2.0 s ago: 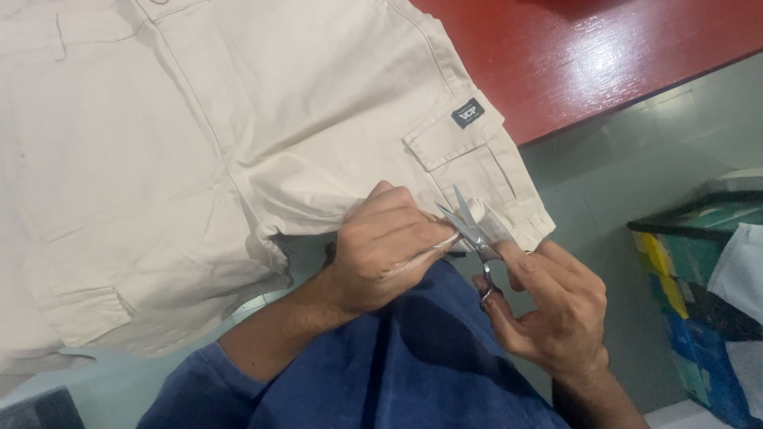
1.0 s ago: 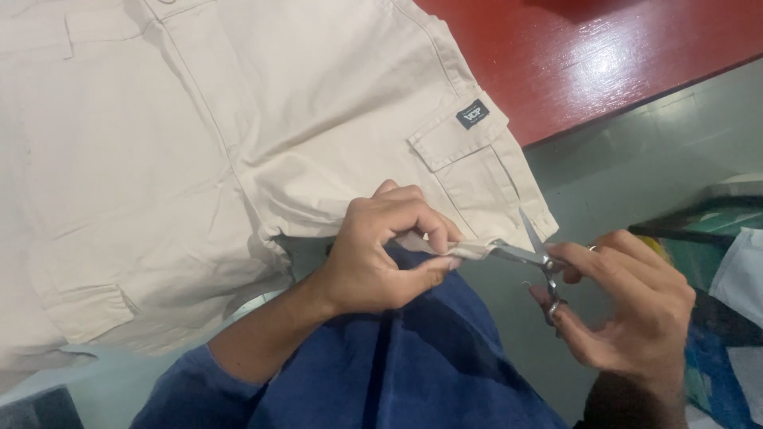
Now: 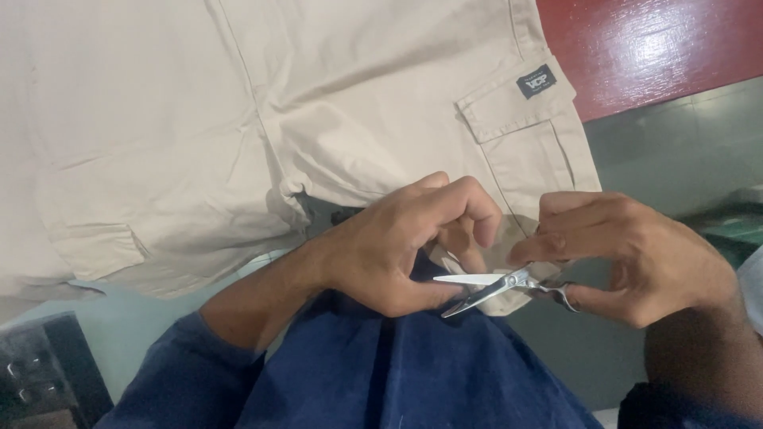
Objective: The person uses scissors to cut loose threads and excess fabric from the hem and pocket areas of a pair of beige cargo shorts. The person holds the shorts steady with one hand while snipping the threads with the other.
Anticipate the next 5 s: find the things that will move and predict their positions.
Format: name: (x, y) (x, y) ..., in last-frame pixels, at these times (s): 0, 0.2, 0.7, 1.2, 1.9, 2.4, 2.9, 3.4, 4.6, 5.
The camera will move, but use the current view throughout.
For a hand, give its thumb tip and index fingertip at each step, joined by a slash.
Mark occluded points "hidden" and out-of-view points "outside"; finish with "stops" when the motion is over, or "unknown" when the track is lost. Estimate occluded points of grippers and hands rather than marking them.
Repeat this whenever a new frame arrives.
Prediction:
silver scissors: (517, 279) (519, 276) (520, 274) (627, 213) (572, 244) (551, 273) (589, 278) (603, 242) (649, 276) (620, 269)
beige cargo shorts: (268, 119) (270, 119) (272, 115) (272, 110) (306, 139) (259, 105) (256, 101) (270, 108) (283, 135) (272, 130)
left hand: (472, 290)/(480, 247) (484, 294)/(480, 246) (463, 286)/(477, 242) (455, 290)/(460, 289) (464, 265)/(455, 267) (383, 258)/(366, 251) (372, 256)/(370, 243) (374, 289)/(388, 269) (456, 165)/(426, 222) (433, 140)/(403, 199)
right hand: (557, 282)/(511, 269) (547, 280)/(513, 268) (553, 265)/(514, 263) (601, 254)/(608, 209) (543, 260)/(554, 252) (520, 281)/(528, 278) (532, 289)/(544, 283) (561, 244)/(561, 249) (556, 286)/(587, 283) (545, 273)/(568, 283)

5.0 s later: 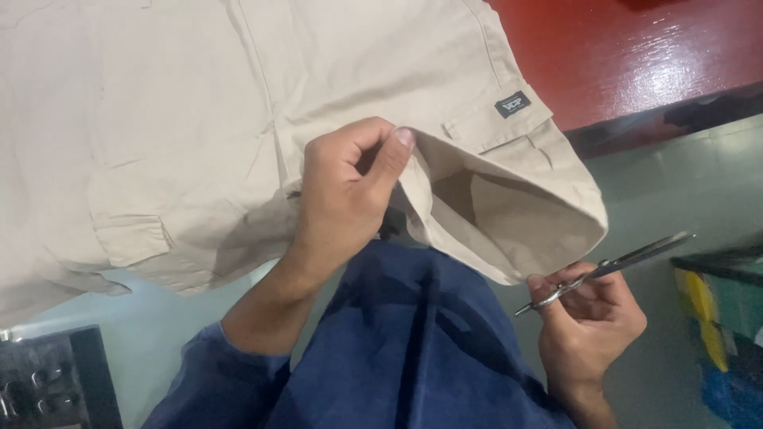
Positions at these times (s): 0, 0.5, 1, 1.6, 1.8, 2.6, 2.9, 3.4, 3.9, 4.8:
silver scissors: (603, 268) (578, 249) (574, 248) (586, 234) (571, 232) (520, 242) (517, 242) (513, 240) (506, 237) (567, 240)
beige cargo shorts: (280, 125) (280, 117) (295, 111) (290, 108) (291, 109) (289, 110) (288, 112) (288, 110) (292, 111) (301, 115)
left hand: (407, 128)/(385, 182) (406, 127)/(424, 145) (417, 154)/(425, 159) (454, 176)/(423, 141) (448, 167)/(423, 136) (447, 161)/(420, 133) (451, 162)/(422, 130) (477, 207)/(423, 124) (481, 213)/(428, 125) (484, 216)/(438, 128)
right hand: (533, 273)/(555, 282) (527, 257)/(548, 254) (490, 241)/(522, 236) (494, 241)/(533, 242) (496, 245)/(525, 238) (547, 248)/(537, 232) (539, 246)/(535, 230) (535, 244)/(531, 228) (527, 240)/(523, 223) (492, 231)/(522, 228)

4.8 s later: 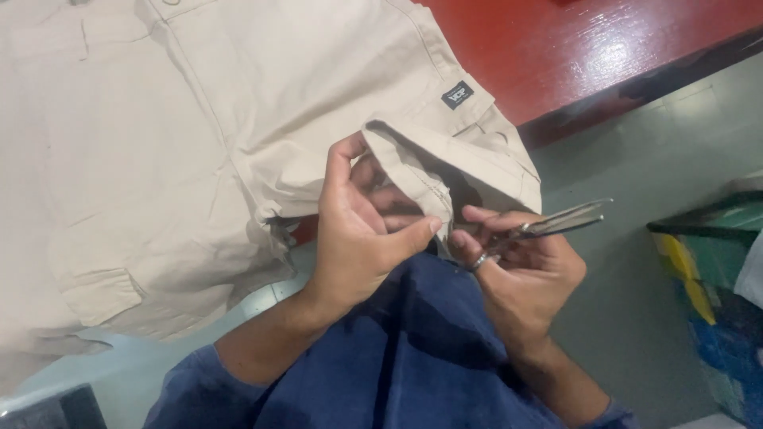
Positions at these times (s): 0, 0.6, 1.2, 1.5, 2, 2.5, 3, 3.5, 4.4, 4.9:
silver scissors: (525, 231) (579, 242) (611, 280) (650, 282) (651, 271) (576, 225) (603, 218) (618, 233) (620, 270) (465, 237)
beige cargo shorts: (244, 149) (238, 152) (302, 158) (317, 168) (319, 167) (262, 155) (254, 154) (235, 148) (258, 169) (137, 194)
left hand: (440, 221)/(383, 142) (426, 219)/(375, 143) (408, 228)/(371, 162) (406, 239)/(369, 177) (409, 254)/(374, 209) (386, 304)/(388, 320) (413, 310)/(404, 335) (394, 356)/(435, 349) outside outside
right hand: (453, 233)/(482, 226) (482, 243)/(512, 246) (576, 277)/(602, 290) (610, 270)/(629, 287) (610, 263)/(621, 272) (544, 241)/(540, 225) (539, 227)/(559, 226) (556, 233)/(578, 233) (557, 288)/(520, 304) (423, 274)/(426, 269)

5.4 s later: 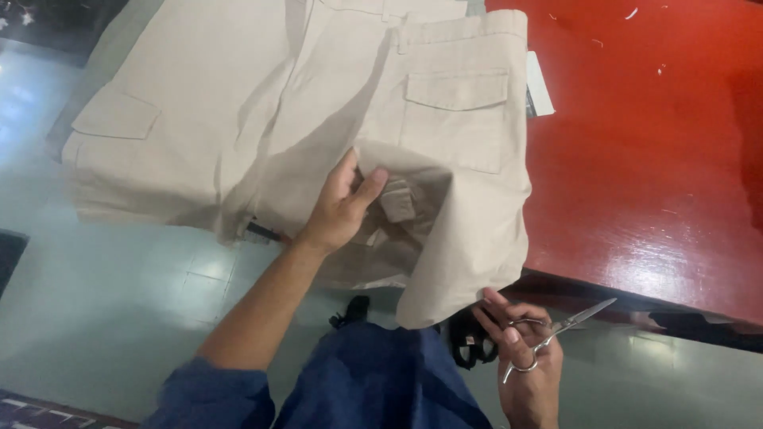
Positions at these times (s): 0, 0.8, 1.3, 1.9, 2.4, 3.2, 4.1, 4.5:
silver scissors: (560, 328) (581, 288) (571, 289) (446, 322) (408, 301) (402, 294) (368, 280) (368, 280)
beige cargo shorts: (441, 161) (423, 178) (412, 179) stops
left hand: (380, 168)/(386, 139) (336, 185)/(335, 192) (344, 228)/(333, 221) (318, 238)/(327, 242) (348, 241)/(340, 233) (359, 261)/(363, 258) (376, 255)/(371, 247) (376, 256)/(371, 251)
right hand: (507, 331)/(510, 313) (523, 279)/(551, 272) (514, 288)/(538, 275) (411, 340)/(419, 320) (389, 328)/(395, 310) (395, 350)/(387, 320) (377, 317)/(364, 336) (371, 316)/(362, 332)

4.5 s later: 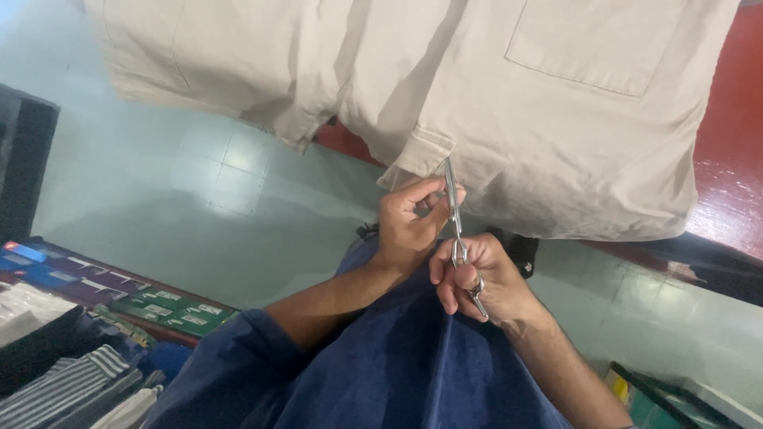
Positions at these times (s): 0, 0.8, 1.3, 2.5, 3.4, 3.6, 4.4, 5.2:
silver scissors: (457, 223) (457, 220) (478, 239) (500, 192) (502, 179) (501, 178) (492, 174) (499, 286)
left hand: (466, 194)/(460, 186) (464, 193)/(460, 186) (455, 195)/(453, 192) (438, 189)/(436, 191) (430, 185)/(433, 189) (428, 184)/(431, 188) (427, 187)/(428, 192) (310, 260)/(309, 247)
right hand: (463, 269)/(436, 277) (470, 268)/(439, 280) (461, 293)/(455, 283) (529, 203)/(529, 212) (557, 182)/(559, 184) (556, 180)/(560, 175) (550, 173)/(557, 179) (485, 320)/(522, 317)

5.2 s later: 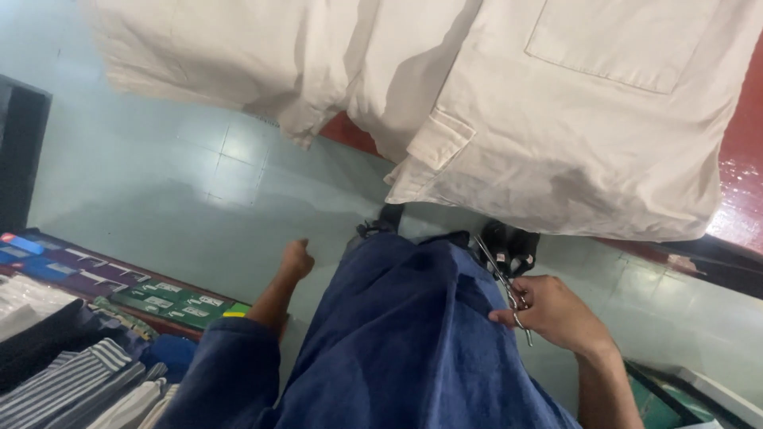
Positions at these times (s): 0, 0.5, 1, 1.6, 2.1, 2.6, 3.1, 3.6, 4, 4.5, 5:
silver scissors: (504, 284) (491, 267) (506, 247) (533, 241) (525, 244) (525, 306) (519, 256) (540, 248) (520, 252) (484, 247) (475, 255)
beige cargo shorts: (582, 105) (582, 104) (578, 112) (579, 115) (582, 114) (575, 116) (573, 115) (577, 113) (579, 116) (576, 117) (560, 127)
left hand: (310, 254)/(310, 240) (418, 215)/(408, 199) (450, 278)/(427, 265) (453, 279)/(427, 263) (457, 275)/(448, 258) (455, 267)/(449, 221) (452, 277)/(443, 233) (438, 270)/(425, 225) (422, 271)/(439, 240) (435, 262)/(445, 260) (448, 255)/(437, 259)
right hand: (490, 318)/(528, 315) (470, 300)/(479, 283) (448, 269)/(466, 249) (470, 255)/(481, 250) (462, 257)/(472, 255) (471, 303)/(494, 290) (463, 266)/(472, 261) (477, 265)/(487, 265) (463, 272)/(473, 255) (442, 275)/(451, 274) (443, 276)/(460, 271)

